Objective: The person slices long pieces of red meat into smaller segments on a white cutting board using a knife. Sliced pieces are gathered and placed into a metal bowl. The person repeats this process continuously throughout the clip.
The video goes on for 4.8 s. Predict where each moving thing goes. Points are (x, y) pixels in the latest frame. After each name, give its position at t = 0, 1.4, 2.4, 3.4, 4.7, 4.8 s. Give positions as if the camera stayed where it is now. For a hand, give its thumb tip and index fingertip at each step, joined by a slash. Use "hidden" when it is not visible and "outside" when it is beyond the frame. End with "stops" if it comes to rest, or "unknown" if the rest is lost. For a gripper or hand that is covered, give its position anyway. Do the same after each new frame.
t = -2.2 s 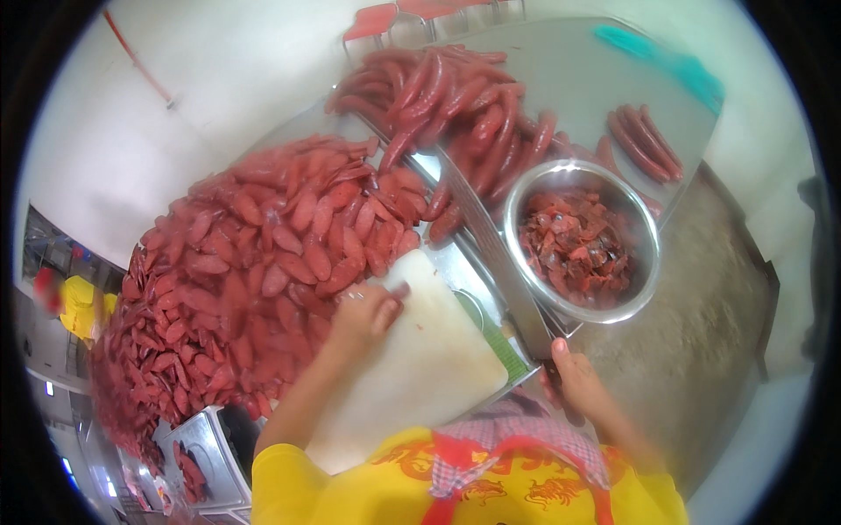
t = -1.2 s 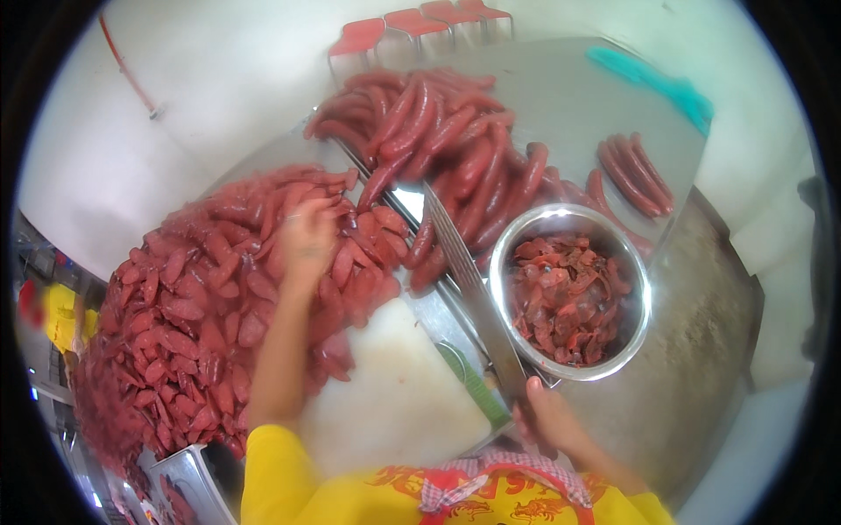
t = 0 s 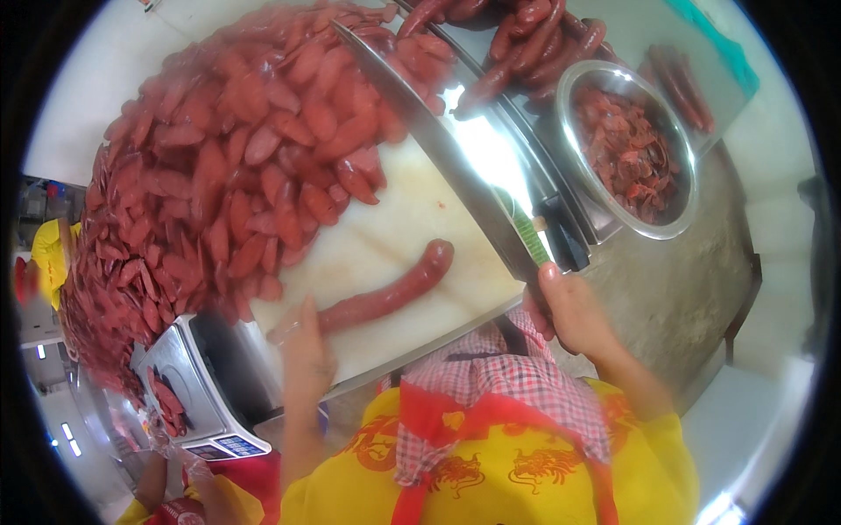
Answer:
long kitchen knife: (460, 171) (453, 284) (385, 304) (381, 294) (434, 306) (439, 308)
long red sausage: (374, 304) (363, 314) (354, 328) (336, 322) (363, 320) (364, 320)
left hand: (328, 333)/(317, 300) (374, 330)/(336, 311) (429, 328)/(422, 327) (415, 321)/(383, 307) (423, 323)/(403, 313) (422, 322)/(401, 312)
right hand: (545, 258)/(532, 314) (533, 285)/(558, 300) (453, 304)/(493, 309) (455, 300)/(490, 305) (528, 295)/(559, 303) (542, 307)/(572, 312)

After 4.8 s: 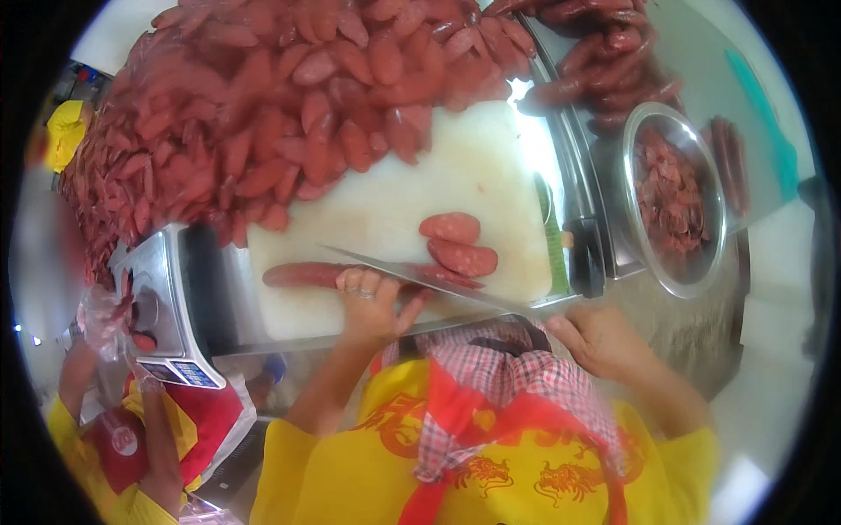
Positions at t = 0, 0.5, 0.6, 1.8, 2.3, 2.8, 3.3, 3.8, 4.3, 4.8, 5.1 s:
long kitchen knife: (444, 286) (385, 252) (382, 252) (380, 263) (452, 309) (400, 291) (331, 262) (357, 278) (397, 307) (350, 290) (338, 290)
long red sausage: (361, 276) (344, 272) (345, 271) (320, 271) (327, 270) (318, 271) (308, 272) (301, 273) (300, 275) (286, 277) (290, 275)
left hand: (420, 295)/(404, 279) (417, 290)/(401, 276) (409, 290)/(394, 277) (392, 289)/(379, 279) (370, 292)/(359, 281) (356, 292)/(345, 280) (352, 292)/(340, 281) (346, 293)/(333, 281) (325, 294)/(315, 282) (309, 296)/(298, 284) (310, 293)/(300, 283)
right hand: (549, 318)/(572, 333) (461, 291)/(491, 307) (462, 288)/(493, 304) (456, 297)/(485, 313) (549, 349)/(576, 364) (492, 323)/(523, 341) (402, 295)/(440, 305) (424, 312)/(457, 319) (472, 342)/(505, 362) (431, 327)/(454, 325) (395, 318)/(435, 329)

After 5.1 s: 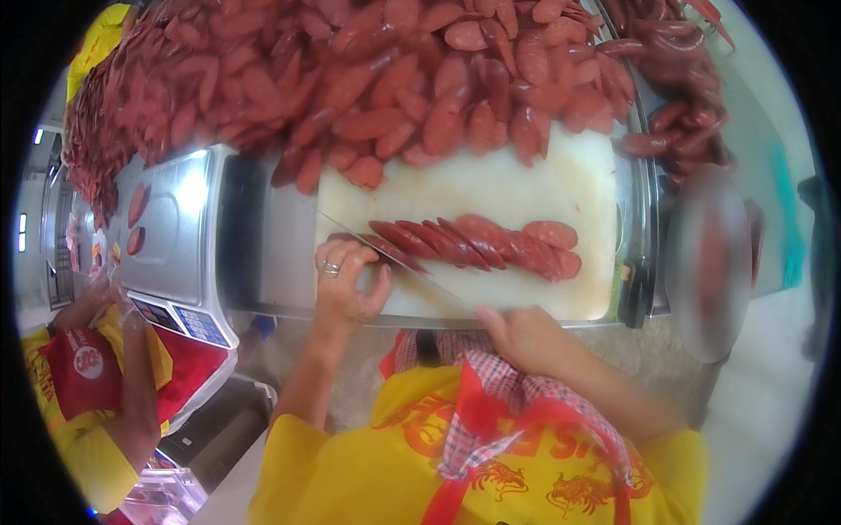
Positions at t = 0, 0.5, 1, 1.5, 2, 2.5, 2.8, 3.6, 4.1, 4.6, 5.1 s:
long kitchen knife: (414, 273) (423, 282) (444, 274) (559, 292) (587, 213) (622, 160) (655, 192) (685, 227) (715, 263) (669, 206) (640, 198)
bunch of red sausage slices: (480, 245) (480, 245) (480, 245) (488, 241) (498, 102) outside hidden hidden hidden hidden hidden
long red sausage: hidden hidden hidden hidden hidden hidden hidden hidden (710, 147) (493, 226) (482, 184)
left hand: (377, 270)/(374, 257) (365, 266)/(361, 254) (348, 248)/(338, 238) (506, 226)/(472, 189) (563, 126)/(496, 62) outside (538, 6)/outside (675, 149)/(673, 128) (691, 147)/(673, 141) (422, 238)/(424, 203) (509, 202)/(478, 174)
right hand: (479, 315)/(500, 333) (507, 326)/(518, 340) (517, 294)/(541, 327) (598, 323)/(585, 370) (619, 229)/(607, 299) (642, 217)/(609, 267) (661, 277)/(617, 313) (668, 321)/(620, 339) (685, 351)/(638, 357) (669, 306)/(621, 338) (655, 295)/(615, 333)

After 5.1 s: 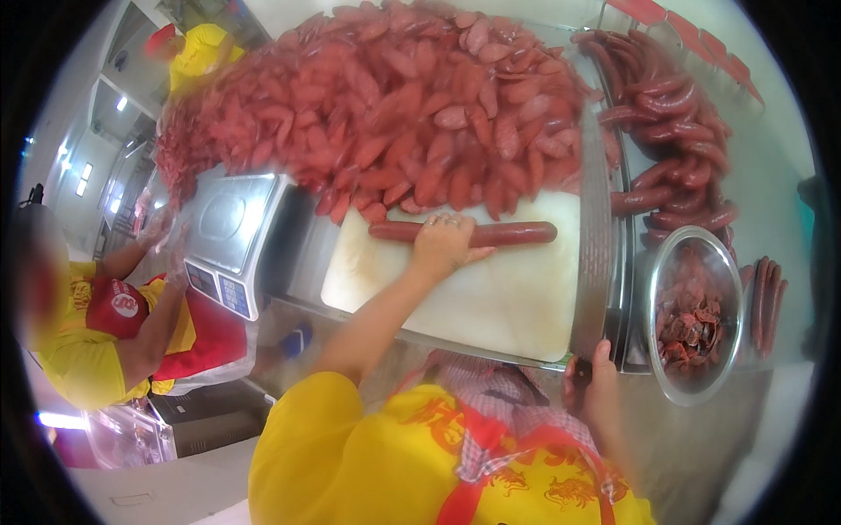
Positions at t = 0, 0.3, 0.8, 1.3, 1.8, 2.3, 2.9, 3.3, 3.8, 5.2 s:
long kitchen knife: (594, 243) (602, 254) (579, 256) (579, 234) (418, 184) (360, 181) (360, 186) (452, 162) (748, 409) (735, 463)
long red sausage: (463, 234) (453, 259) (438, 273) (386, 271) (192, 204) (201, 219) (219, 223) (220, 219) (723, 211) (755, 305)
left hand: (489, 253)/(465, 228) (462, 276)/(446, 247) (514, 304)/(498, 270) (417, 281)/(395, 258) (223, 192)/(197, 197) (209, 162)/(196, 168) (217, 177)/(200, 182) (207, 192)/(213, 189) (745, 206)/(733, 200) (766, 282)/(767, 261)
right hand: (610, 337)/(569, 376) (616, 348)/(578, 383) (605, 339)/(570, 377) (591, 303)/(570, 334) (471, 249)/(468, 296) (407, 242)/(411, 291) (402, 249)/(405, 297) (472, 267)/(454, 311) (697, 470)/(663, 464) (701, 497)/(678, 494)

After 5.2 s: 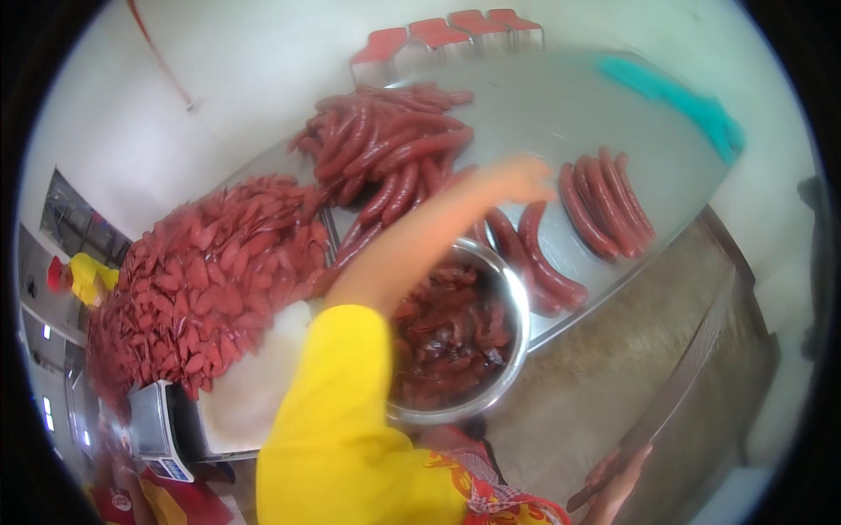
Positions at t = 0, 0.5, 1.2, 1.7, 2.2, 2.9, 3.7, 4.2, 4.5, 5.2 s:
long kitchen knife: (677, 381) (639, 357) (446, 292) (219, 310) (183, 332) (218, 329) (293, 382) (288, 413) (273, 408) (274, 405)
long red sausage: hidden (441, 163) (160, 321) (128, 401) (138, 419) (159, 411) (262, 418) (259, 415) stops
left hand: (549, 197)/(543, 176) (431, 180)/(431, 183) (162, 335)/(185, 324) (141, 391)/(128, 396) (126, 383)/(122, 388) (151, 399)/(149, 400) (270, 421)/(264, 406) (282, 421)/(276, 421) stops
right hand: (652, 447)/(612, 462) (622, 434)/(578, 452) (473, 390)/(449, 419) (268, 374)/(284, 403) (226, 387)/(248, 408) (256, 388)/(271, 415) (322, 417)/(354, 437) (316, 421)/(359, 425) (299, 412)/(338, 418) (303, 417)/(342, 429)

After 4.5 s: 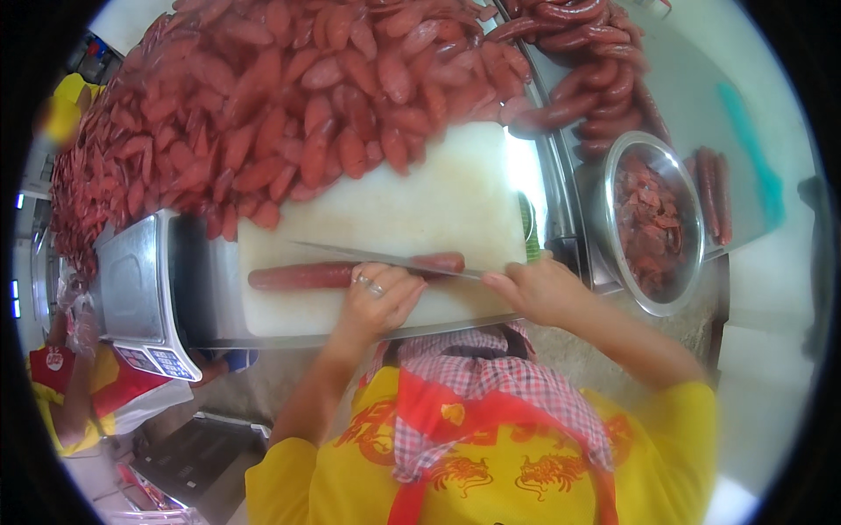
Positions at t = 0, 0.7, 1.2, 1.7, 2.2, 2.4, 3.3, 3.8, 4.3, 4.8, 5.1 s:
long kitchen knife: (407, 265) (402, 261) (474, 296) (390, 262) (382, 266) (384, 268) (436, 312) (363, 287) (311, 271) (342, 290) (317, 285)
long red sausage: (355, 273) (341, 272) (336, 271) (326, 271) (320, 271) (318, 270) (308, 274) (291, 278) (282, 279) stops
left hand: (415, 287)/(417, 284) (414, 287)/(417, 280) (393, 288)/(393, 281) (380, 287)/(379, 281) (380, 288)/(372, 280) (364, 286)/(357, 279) (347, 291)/(339, 285) (326, 292)/(315, 287) (320, 295)/(311, 290) (310, 295)/(298, 290) (290, 297)/(281, 292)
right hand: (486, 279)/(516, 291) (484, 288)/(512, 307) (564, 332)/(581, 346) (468, 290)/(496, 307) (450, 294)/(473, 302) (455, 297)/(475, 305) (519, 346)/(538, 358) (449, 316)/(478, 329) (377, 296)/(407, 304) (408, 323)/(440, 324) (377, 308)/(417, 318)

